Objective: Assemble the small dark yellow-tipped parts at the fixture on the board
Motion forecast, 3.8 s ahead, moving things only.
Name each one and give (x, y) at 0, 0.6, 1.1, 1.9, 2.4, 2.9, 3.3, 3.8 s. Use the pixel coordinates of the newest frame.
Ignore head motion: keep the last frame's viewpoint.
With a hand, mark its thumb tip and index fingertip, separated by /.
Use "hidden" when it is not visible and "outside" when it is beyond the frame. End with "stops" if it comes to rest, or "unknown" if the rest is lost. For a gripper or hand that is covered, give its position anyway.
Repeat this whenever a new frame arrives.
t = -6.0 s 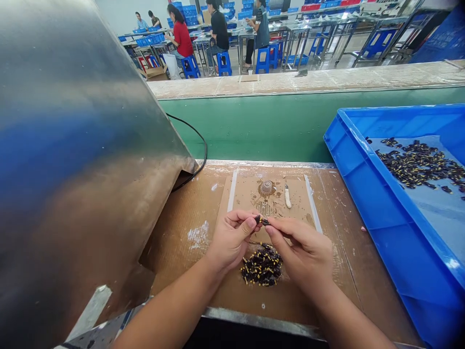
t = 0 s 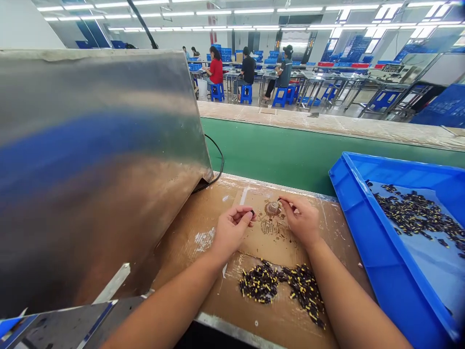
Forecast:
small dark yellow-tipped part: (280, 200) (287, 196) (283, 231) (274, 236) (270, 235) (269, 234) (270, 234) (276, 231)
small dark oval cover: (252, 213) (251, 214) (265, 228) (262, 224) (265, 229) (266, 233) (269, 232) (274, 229)
left hand: (254, 212)/(252, 209) (254, 215)/(253, 211) (264, 231)/(267, 227) (263, 228)/(260, 225) (266, 233)/(263, 229) (266, 235)/(263, 231) (267, 238)/(270, 235) (269, 239)/(276, 231)
right hand: (284, 202)/(279, 198) (290, 197)/(289, 195) (286, 228)/(285, 227) (278, 242)/(276, 232) (274, 246)/(272, 236) (274, 245)/(271, 235) (276, 243)/(272, 237) (282, 240)/(281, 234)

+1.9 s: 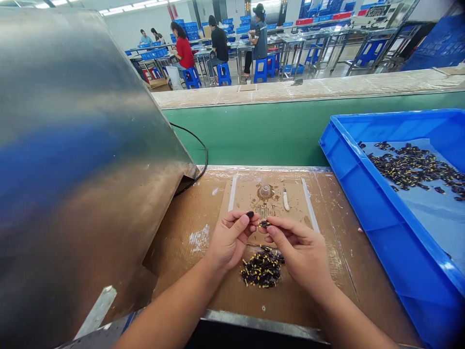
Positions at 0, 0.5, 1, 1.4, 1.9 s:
small dark oval cover: (250, 214) (253, 219) (255, 222) (259, 221) (264, 216)
left hand: (251, 218)/(249, 215) (255, 223)/(252, 219) (256, 225)/(252, 221) (258, 227)/(260, 223) (261, 227)/(266, 217)

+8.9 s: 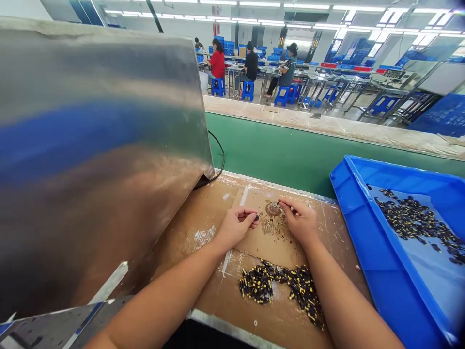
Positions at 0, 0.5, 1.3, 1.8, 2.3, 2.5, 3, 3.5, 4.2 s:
small dark yellow-tipped part: (279, 202) (277, 203) (291, 197) (287, 208) (290, 235) (290, 235) (277, 235) (272, 233) (272, 232)
small dark oval cover: (256, 218) (256, 214) (255, 211) (255, 211) (258, 214) (259, 215) (263, 220) (269, 228) (270, 230)
left hand: (260, 213)/(257, 214) (256, 214)/(258, 210) (255, 212)/(256, 208) (257, 214)/(257, 208) (260, 232)/(273, 229) (264, 239)/(275, 237) (264, 223)/(261, 221) (269, 230)/(266, 226) (271, 234)/(268, 229)
right hand: (282, 204)/(278, 200) (281, 204)/(276, 200) (290, 201)/(288, 197) (290, 208)/(288, 208) (292, 230)/(288, 231) (293, 229)/(287, 231) (280, 240)/(277, 230) (275, 245)/(276, 234) (276, 242)/(274, 232)

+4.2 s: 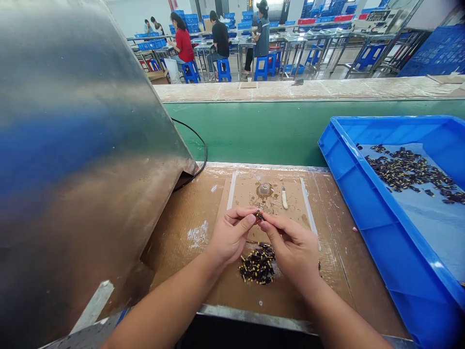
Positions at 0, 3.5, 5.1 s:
left hand: (257, 218)/(254, 213) outside unknown
right hand: (265, 225)/(260, 216) (324, 302)/(327, 301) (272, 182)/(272, 179)

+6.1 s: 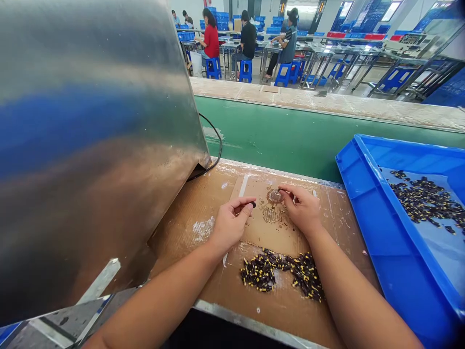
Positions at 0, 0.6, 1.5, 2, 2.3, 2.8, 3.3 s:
small dark yellow-tipped part: (280, 190) (281, 187) (278, 220) (280, 218) (274, 225) (270, 224) (268, 222)
small dark oval cover: (254, 205) (253, 203) (264, 214) (265, 216) (264, 214) (265, 217) (267, 220)
left hand: (254, 205)/(256, 200) (254, 205)/(254, 199) (264, 215)/(264, 209) (266, 220)/(266, 214) (263, 216)/(261, 215) (265, 218)/(263, 218) (267, 222)/(265, 219)
right hand: (283, 191)/(278, 187) (288, 190)/(285, 187) (282, 219)/(281, 213) (283, 224)/(281, 217) (275, 234)/(275, 227) stops

